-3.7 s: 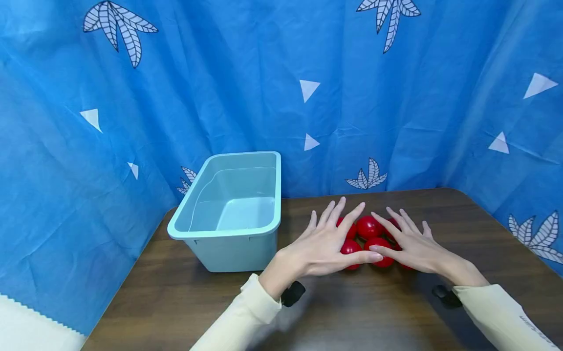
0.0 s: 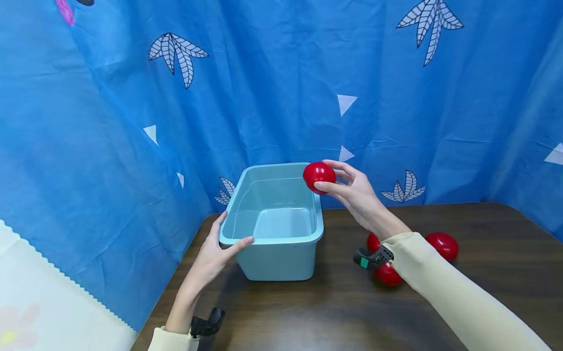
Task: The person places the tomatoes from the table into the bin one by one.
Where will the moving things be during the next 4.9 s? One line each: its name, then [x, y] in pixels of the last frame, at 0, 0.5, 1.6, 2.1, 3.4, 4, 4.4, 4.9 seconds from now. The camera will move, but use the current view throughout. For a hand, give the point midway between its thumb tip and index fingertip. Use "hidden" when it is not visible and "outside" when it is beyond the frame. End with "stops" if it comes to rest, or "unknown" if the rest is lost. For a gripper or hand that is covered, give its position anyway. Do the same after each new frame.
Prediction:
red tomato: [319, 177] [284, 162] [274, 189] hidden hidden hidden hidden hidden
red tomato: [420, 267] [420, 267] [420, 267] [420, 267] [420, 267] [422, 269] [424, 267] [416, 237]
right hand: [323, 173] [286, 158] [283, 161] [289, 163] [420, 255] [418, 267] [421, 262] [415, 228]

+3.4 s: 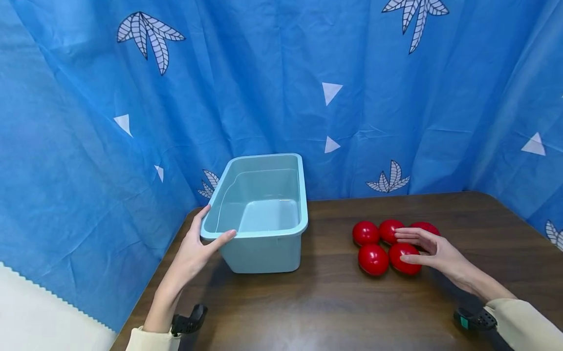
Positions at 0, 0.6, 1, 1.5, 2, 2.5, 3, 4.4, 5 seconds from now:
red tomato: [405, 258] [404, 258] [406, 256] [400, 227] [354, 189] [300, 165] [270, 156] [266, 230] [266, 230]
right hand: [403, 245] [401, 256] [404, 251] [399, 219] [353, 180] [299, 155] [266, 147] [261, 152] [289, 175]

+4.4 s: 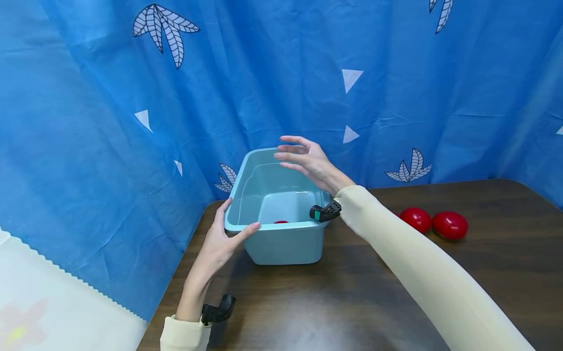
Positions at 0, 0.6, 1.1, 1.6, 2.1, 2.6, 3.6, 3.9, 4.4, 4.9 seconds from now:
red tomato: [396, 252] [396, 252] [396, 252] [398, 252] [398, 250] [400, 249] [377, 209] [355, 191] [310, 161] [288, 147]
right hand: [280, 145] [310, 168] [377, 210] [396, 243] [393, 248] [396, 244] [377, 203] [354, 185] [310, 154] [287, 141]

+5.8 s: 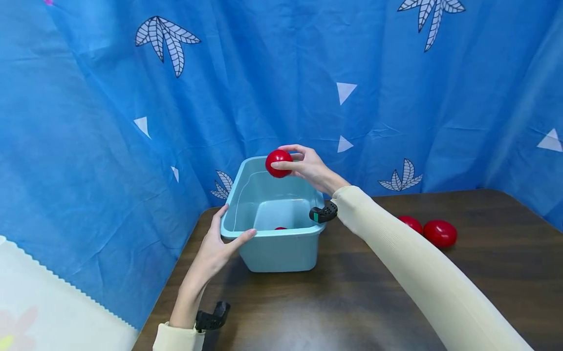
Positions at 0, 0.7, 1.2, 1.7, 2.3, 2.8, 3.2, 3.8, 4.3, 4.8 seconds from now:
red tomato: [279, 163] [266, 228] stops
red tomato: [440, 233] [440, 233] [440, 233] [440, 233] [443, 234] [444, 232] [438, 214] [347, 180] [292, 160] [285, 156]
right hand: [277, 157] [291, 154] [381, 164] [438, 204] [441, 227] [442, 225] [437, 207] [346, 172] [289, 154] [281, 152]

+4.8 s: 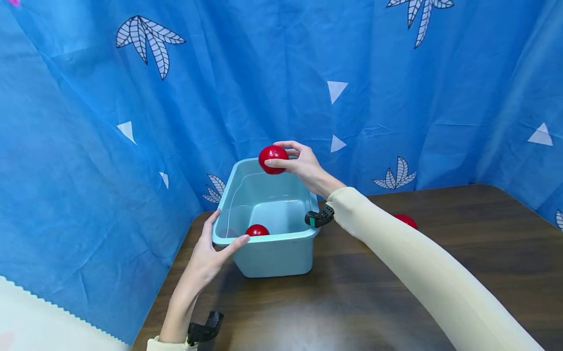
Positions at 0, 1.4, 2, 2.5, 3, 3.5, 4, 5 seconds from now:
red tomato: [274, 159] [269, 217] stops
red tomato: [406, 221] [406, 221] [406, 221] [412, 230] [409, 229] [397, 211] [336, 171] [266, 162]
right hand: [271, 153] [333, 157] [405, 202] [403, 224] [402, 222] [392, 203] [332, 164] [262, 155]

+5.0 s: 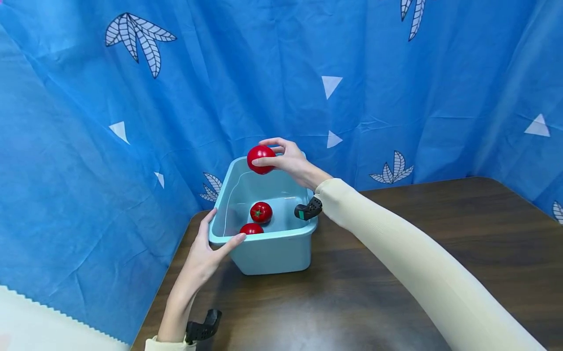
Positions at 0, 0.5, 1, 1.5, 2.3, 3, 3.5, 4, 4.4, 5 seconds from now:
red tomato: [261, 159] [262, 167] [296, 225] stops
red tomato: [373, 226] [373, 226] [373, 226] [373, 226] [374, 229] [373, 227] [366, 214] [323, 178] [288, 160] [276, 159]
right hand: [257, 153] [257, 162] [263, 158] [338, 168] [375, 220] [373, 224] [367, 208] [325, 171] [289, 151] [276, 151]

